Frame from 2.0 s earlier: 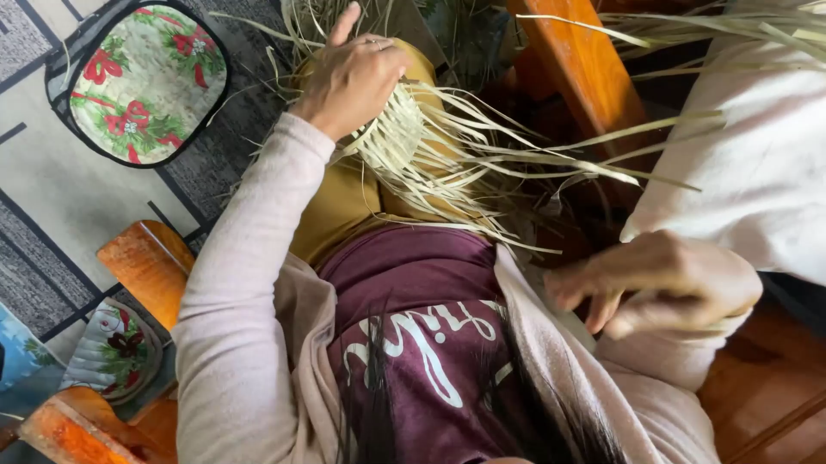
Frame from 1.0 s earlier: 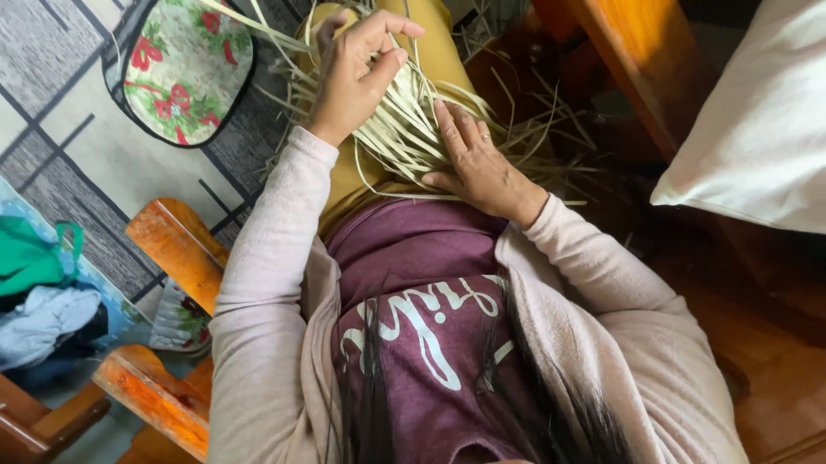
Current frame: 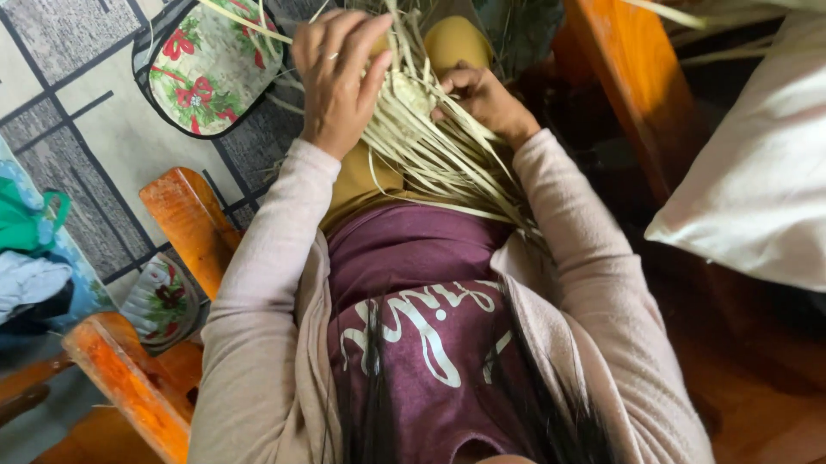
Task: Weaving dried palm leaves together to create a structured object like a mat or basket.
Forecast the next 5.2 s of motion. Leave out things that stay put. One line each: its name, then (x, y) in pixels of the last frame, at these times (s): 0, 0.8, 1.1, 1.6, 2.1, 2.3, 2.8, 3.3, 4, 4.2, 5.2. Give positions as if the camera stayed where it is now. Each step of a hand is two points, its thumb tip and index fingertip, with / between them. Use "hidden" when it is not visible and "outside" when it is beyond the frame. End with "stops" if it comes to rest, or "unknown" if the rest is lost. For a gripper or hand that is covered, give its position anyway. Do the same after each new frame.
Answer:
partly woven palm-leaf piece with loose ends: (407, 95) (414, 92) (414, 103) (405, 110) (406, 107) (405, 102) (399, 103) (378, 127) (372, 128) (380, 128) (388, 135)
left hand: (391, 49)/(386, 19) (394, 117)/(379, 120) (397, 102)/(392, 119) (366, 99)/(365, 108) (367, 106)/(364, 101) (366, 102)/(370, 108) (365, 111)/(371, 109) (378, 113)/(366, 125) (369, 112)/(372, 119) (368, 110)/(365, 119) (371, 120)/(368, 128)
right hand: (432, 116)/(434, 104) (427, 102)/(445, 92) (429, 111)/(421, 95) (425, 110)/(420, 97) (422, 106)/(421, 95) (441, 89)/(428, 58) (374, 135)/(389, 139) (324, 88)/(315, 91) (336, 138)/(332, 135) (367, 118)/(372, 126) (358, 95)/(378, 104)

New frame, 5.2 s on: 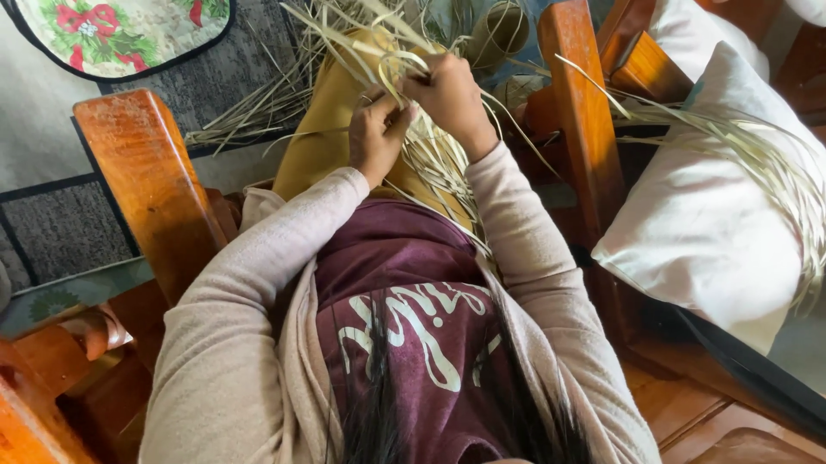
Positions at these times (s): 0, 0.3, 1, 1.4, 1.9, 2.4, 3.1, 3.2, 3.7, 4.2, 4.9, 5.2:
partly woven palm-leaf piece with loose ends: (423, 126) (420, 115) (424, 120) (425, 125) (419, 124) (418, 113) (424, 116) (426, 115) (431, 97) (433, 93) (443, 93) (443, 89)
left hand: (413, 107)/(406, 114) (409, 95)/(403, 103) (424, 111)/(419, 102) (427, 106)/(423, 103) (412, 109)/(409, 103) (414, 101)/(410, 94) (406, 100)/(409, 97) (413, 107)/(414, 100) (446, 73)/(407, 54) outside (371, 118)/(365, 111) (388, 111)/(385, 97)
right hand: (401, 81)/(426, 94) (409, 120)/(413, 122) (424, 99)/(434, 112) (419, 84)/(412, 50) (400, 88)/(427, 98) (410, 114)/(406, 98) (423, 105)/(414, 90) (428, 99)/(437, 115) (437, 88)/(436, 71) (488, 147)/(493, 144) (444, 150)/(437, 123) (409, 129)/(406, 123)

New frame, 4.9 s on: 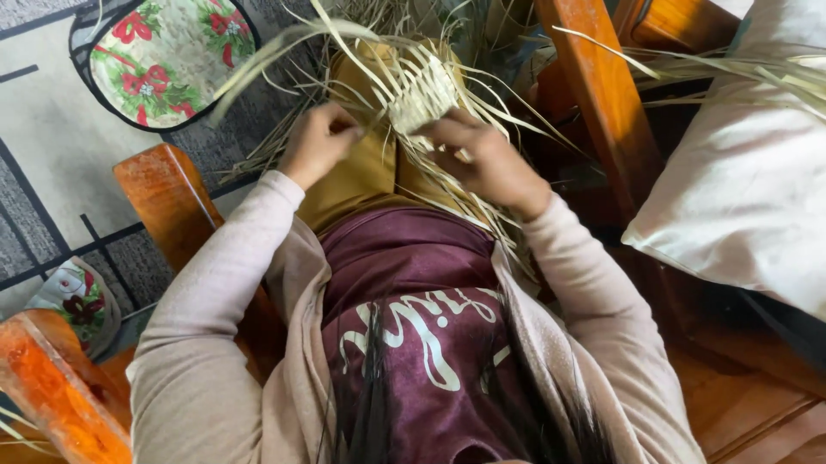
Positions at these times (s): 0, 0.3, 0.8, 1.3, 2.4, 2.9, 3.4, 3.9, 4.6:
partly woven palm-leaf piece with loose ends: (423, 98) (423, 94) (430, 91) (438, 85) (444, 111) (442, 96) (455, 92) (496, 92) (486, 84)
left hand: (364, 133)/(359, 127) (375, 125)/(371, 111) (393, 92)/(388, 106) (398, 93)/(387, 113) (451, 83)/(439, 104) (431, 96)/(429, 73) (439, 91)/(438, 66) (531, 134)/(552, 115) (491, 153)/(500, 146)
right hand: (422, 157)/(408, 133) (392, 140)/(389, 135) (516, 161)/(506, 168) (416, 130)/(484, 52) (466, 140)/(472, 151) (468, 134)/(473, 143) (478, 134)/(481, 139) outside (806, 110)/(812, 105)

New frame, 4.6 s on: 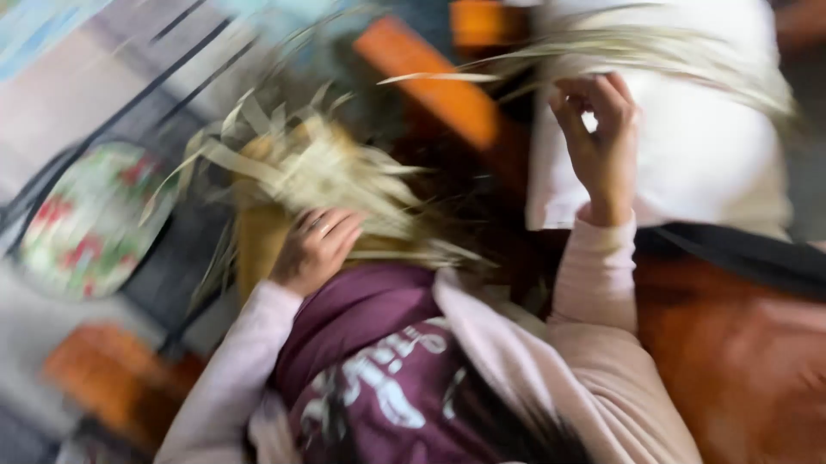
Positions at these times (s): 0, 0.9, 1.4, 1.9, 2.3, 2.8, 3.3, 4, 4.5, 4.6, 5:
partly woven palm-leaf piece with loose ends: (323, 178) (321, 184) (319, 192) (314, 197) (314, 200) (306, 197) (286, 207) (257, 164) (245, 137) (281, 169) (275, 208)
left hand: (358, 228)/(363, 218) (308, 180)/(297, 169) (315, 190)/(292, 169) (292, 203)/(286, 190) (298, 205)/(293, 201) (276, 211)/(272, 207) (249, 245)/(281, 252) (192, 209)/(271, 208) (240, 143)/(251, 140) (243, 168)/(251, 166) (201, 173)/(192, 183)
right hand: (554, 95)/(557, 90) (356, 196)/(347, 183) (358, 201)/(349, 193) (355, 203)/(348, 196) (355, 206)/(348, 195) (340, 233)/(359, 179) (356, 280)/(358, 216) (325, 221)/(331, 219) (312, 145)/(275, 114) (313, 160)/(293, 151) (325, 213)/(278, 200)

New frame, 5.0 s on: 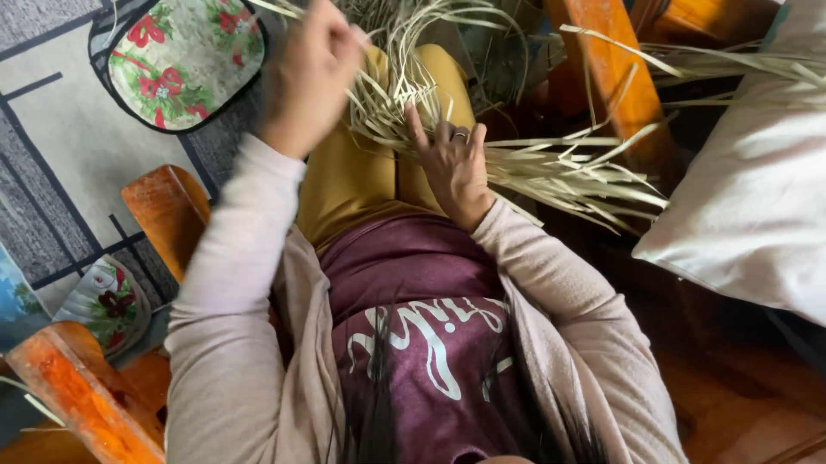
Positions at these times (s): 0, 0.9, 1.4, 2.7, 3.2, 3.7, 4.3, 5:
partly woven palm-leaf piece with loose ends: (403, 110) (405, 124) (414, 131) (425, 105) (428, 110) (418, 113) stops
single dried palm strip: hidden hidden hidden hidden hidden (624, 131) (486, 94) (375, 91)
left hand: (354, 37)/(341, 44) (382, 84)/(382, 85) (294, 80)/(289, 109) (507, 143)/(516, 102) (508, 165)/(528, 145) (565, 190)/(604, 183) (500, 105)/(505, 106) (348, 5)/outside
right hand: (445, 137)/(412, 103) (469, 226)/(481, 220) (492, 218)/(489, 202) outside outside (608, 140)/(613, 144) (473, 174)/(483, 170) (440, 231)/(430, 231)

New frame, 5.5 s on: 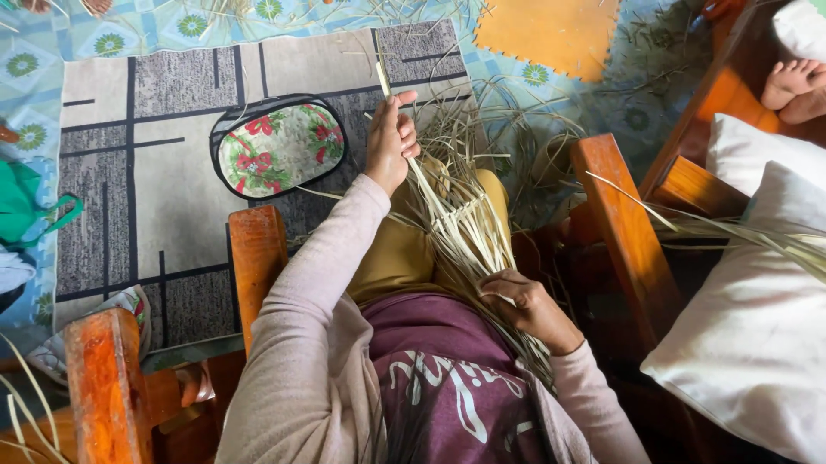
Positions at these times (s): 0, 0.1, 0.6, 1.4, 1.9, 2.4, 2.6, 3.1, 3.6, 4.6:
single dried palm strip: (423, 183) (423, 179) (422, 178) (420, 179) (415, 180) (407, 179) (408, 178) (404, 184) (408, 203) (530, 200)
left hand: (390, 96)/(413, 95) (388, 91)/(412, 89) (372, 100)/(389, 91) (375, 115)/(382, 108) (364, 114)/(372, 118) (354, 112)/(364, 125) (353, 111)/(365, 126) (355, 116)/(362, 135) (384, 131)/(387, 144) (463, 220)/(457, 222)
right hand: (484, 298)/(479, 295) (490, 292)/(484, 290) (497, 288)/(493, 281) (493, 273)/(493, 277) (494, 275)/(497, 275) (499, 294)/(493, 283) (490, 289)/(497, 286) (499, 299)/(490, 294) (496, 325)/(480, 327) (469, 216)/(470, 211)

